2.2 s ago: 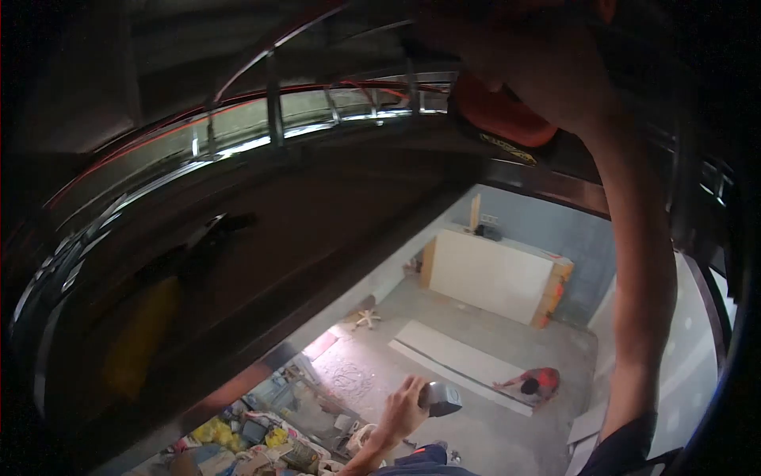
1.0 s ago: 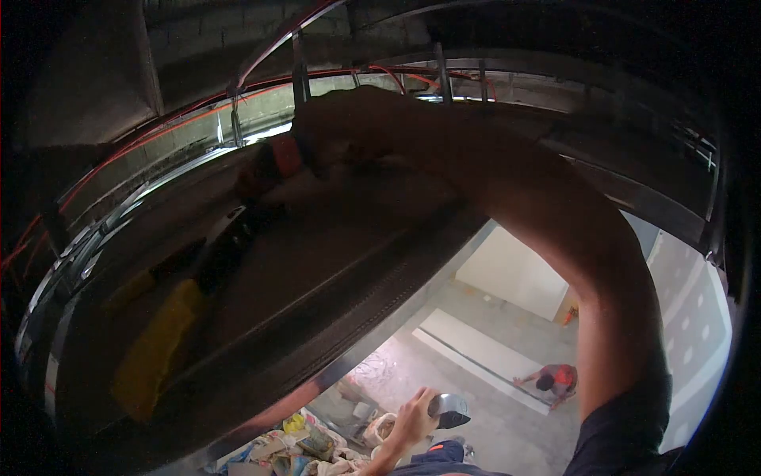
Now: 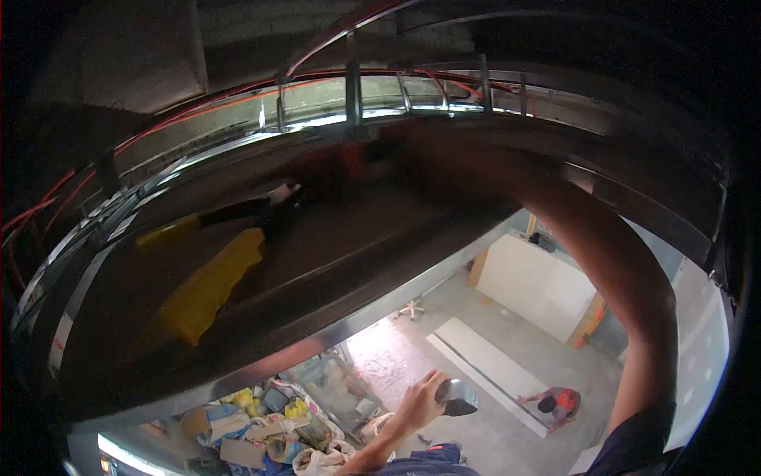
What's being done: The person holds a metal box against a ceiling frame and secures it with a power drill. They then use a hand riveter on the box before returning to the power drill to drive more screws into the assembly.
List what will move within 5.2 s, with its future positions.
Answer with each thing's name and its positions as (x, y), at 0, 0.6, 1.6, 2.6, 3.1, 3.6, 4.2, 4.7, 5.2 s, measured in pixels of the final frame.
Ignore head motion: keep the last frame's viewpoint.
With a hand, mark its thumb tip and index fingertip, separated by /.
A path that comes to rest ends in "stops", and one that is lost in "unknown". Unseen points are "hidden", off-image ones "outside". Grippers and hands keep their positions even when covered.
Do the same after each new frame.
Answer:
orange and black power drill: (363, 161) hidden (372, 139) stops
metal junction box: (458, 396) (458, 401) (463, 388) (543, 287) (562, 285) (576, 333) (551, 370) (534, 348) (534, 349)
yellow-handled hand riveter: (252, 224) (273, 203) (234, 99) (610, 55) (640, 210) (658, 311) (590, 373) (566, 352) (564, 353)
small silver rivet: hidden hidden hidden hidden hidden hidden (627, 408) (562, 416) (563, 416)
left hand: (443, 398)/(448, 380) (445, 402)/(450, 383) (460, 391)/(461, 368) (540, 244)/(540, 235) (577, 240)/(586, 269) (630, 289)/(654, 304) (563, 367)/(573, 371) (544, 345)/(555, 348) (544, 346)/(553, 347)
right hand: (392, 172)/(371, 158) (311, 156)/(302, 146) (232, 108)/(236, 88) (607, 37)/(595, 31) (648, 216)/(643, 201) (669, 332)/(678, 282) (608, 415)/(623, 393) (565, 427)/(571, 418) (565, 427)/(572, 422)

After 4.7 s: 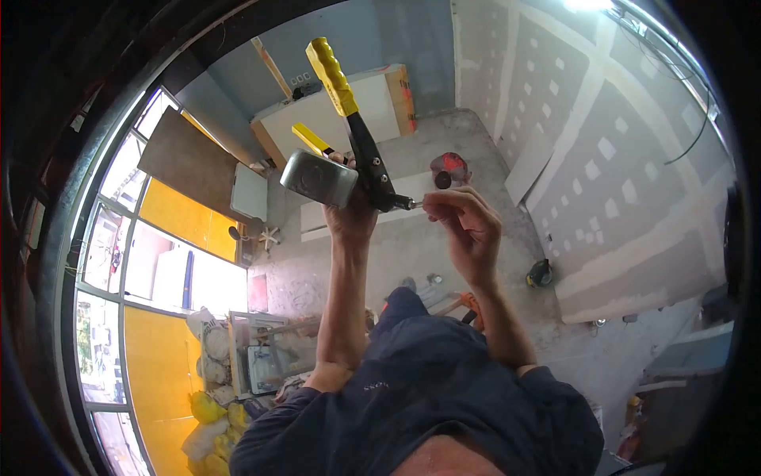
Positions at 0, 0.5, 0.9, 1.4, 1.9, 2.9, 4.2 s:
metal junction box: (319, 180) (320, 181) (320, 182) (323, 180) (339, 184) (356, 204) (319, 146)
yellow-handled hand riveter: (363, 149) (363, 151) (362, 153) (364, 155) (377, 152) (473, 141) (435, 231)
small silver rivet: (416, 203) (418, 203) (413, 205) (414, 205) (442, 190) (543, 103) hidden
left hand: (325, 168)/(338, 158) (327, 168)/(337, 160) (326, 170)/(335, 162) (335, 172)/(347, 166) (351, 191)/(366, 170) (351, 203)/(355, 187) (260, 145)/(290, 119)
right hand: (434, 209)/(428, 197) (435, 208)/(435, 199) (424, 210)/(425, 202) (398, 239)/(416, 181) (378, 212)/(397, 166) (498, 145)/(496, 140) (470, 213)/(472, 177)

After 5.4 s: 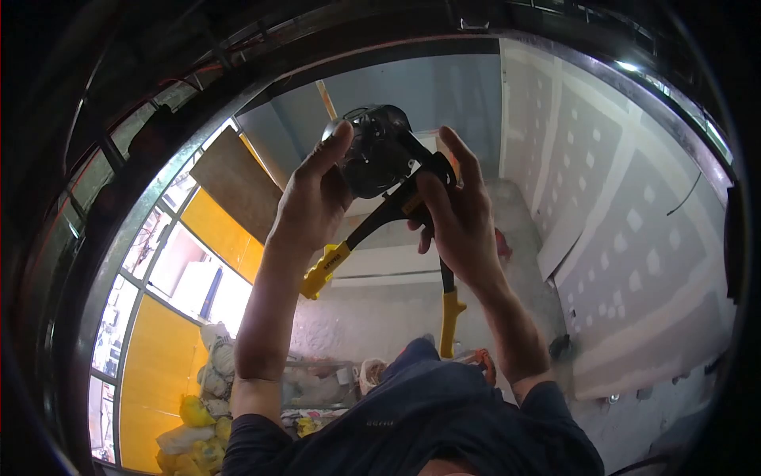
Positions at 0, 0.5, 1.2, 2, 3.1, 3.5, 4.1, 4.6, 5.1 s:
metal junction box: (370, 150) (368, 120) (464, 17) outside outside outside outside outside hidden
yellow-handled hand riveter: (407, 205) (410, 184) (501, 145) (530, 144) (514, 144) (499, 71) outside outside outside
left hand: (338, 125)/(369, 128) (324, 100)/(361, 90) outside unknown
right hand: (425, 179)/(445, 141) (429, 160)/(438, 134) (567, 109)/(535, 61) (584, 116)/(557, 79) (580, 113)/(551, 73) (582, 33)/outside outside outside outside

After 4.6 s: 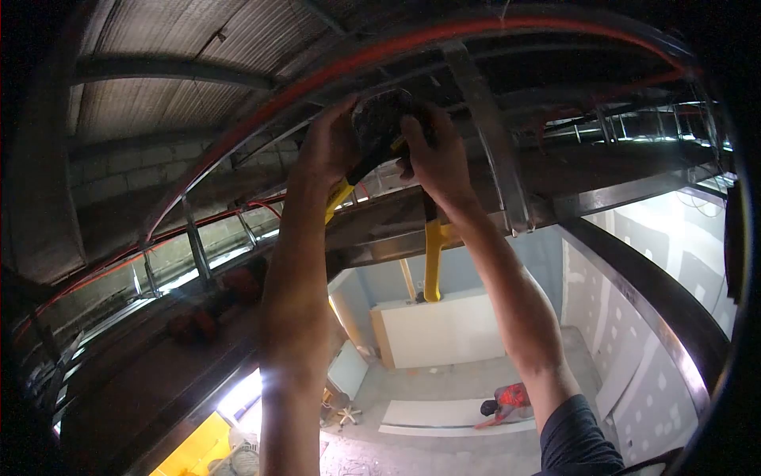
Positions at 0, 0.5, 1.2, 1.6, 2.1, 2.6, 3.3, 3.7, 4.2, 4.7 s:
metal junction box: (383, 118) (367, 93) (364, 83) (372, 86) (371, 91) (365, 87) (363, 98) (382, 111) (373, 98) (375, 98)
yellow-handled hand riveter: (386, 151) (376, 134) (358, 135) (361, 134) (363, 133) (362, 129) (363, 135) (370, 147) (362, 136) (365, 136)
left hand: (349, 93)/(377, 94) (336, 62)/(365, 65) (333, 40)/(360, 61) (351, 68)/(364, 65) (354, 67)/(366, 69) (351, 63)/(362, 65) (355, 83)/(361, 76) (377, 113)/(382, 106) (360, 76)/(366, 77) (360, 72)/(367, 72)
right hand: (406, 120)/(411, 109) (400, 103)/(403, 95) (385, 105)/(390, 95) (381, 111)/(387, 102) (386, 113)/(385, 108) (388, 107)/(388, 102) (388, 115)/(392, 107) (398, 131)/(398, 123) (389, 116)/(387, 117) (391, 115)/(393, 116)

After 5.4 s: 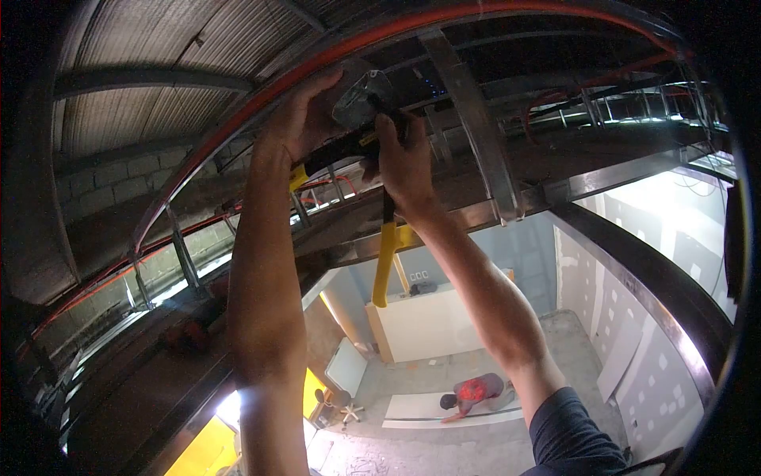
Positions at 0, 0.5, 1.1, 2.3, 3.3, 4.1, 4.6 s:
metal junction box: (361, 96) (362, 99) (354, 104) (356, 88) (343, 69) (337, 71) (333, 69)
yellow-handled hand riveter: (353, 145) (355, 146) (355, 151) (335, 129) (323, 113) (320, 108) (318, 107)
left hand: (339, 70)/(352, 71) (342, 75)/(352, 77) (337, 76)/(346, 79) (360, 89)/(316, 71) (334, 63)/(324, 57) (322, 66)/(317, 65) (305, 123)/(284, 96)
right hand: (382, 117)/(390, 112) (382, 120)/(389, 114) (379, 118)/(386, 118) (373, 98)/(370, 100) (356, 82)/(367, 94) stops

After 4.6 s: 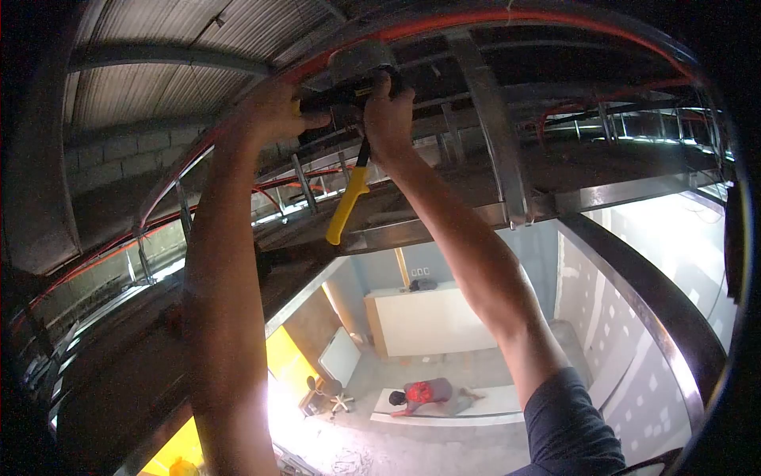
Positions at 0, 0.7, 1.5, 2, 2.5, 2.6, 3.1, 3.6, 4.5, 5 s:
yellow-handled hand riveter: (342, 98) (345, 103) (331, 102) (329, 101) (327, 101) (328, 102) (344, 108) (337, 101) stops
left hand: (329, 113)/(309, 84) (324, 113)/(297, 114) (302, 177)/(297, 105) (284, 148)/(281, 112) (309, 126)/(300, 107) (308, 116)/(299, 88) (308, 121)/(292, 103) (299, 120)/(279, 81) (289, 133)/(280, 121) (291, 112)/(277, 108)
right hand: (379, 76)/(387, 90) (338, 108)/(327, 115) (322, 85)/(316, 91) (313, 75)/(316, 79) (315, 77)/(311, 81) (317, 84)/(313, 91) (338, 145)/(336, 149) (319, 92)/(290, 98) (304, 77)/(294, 93) (362, 143)/(353, 163)

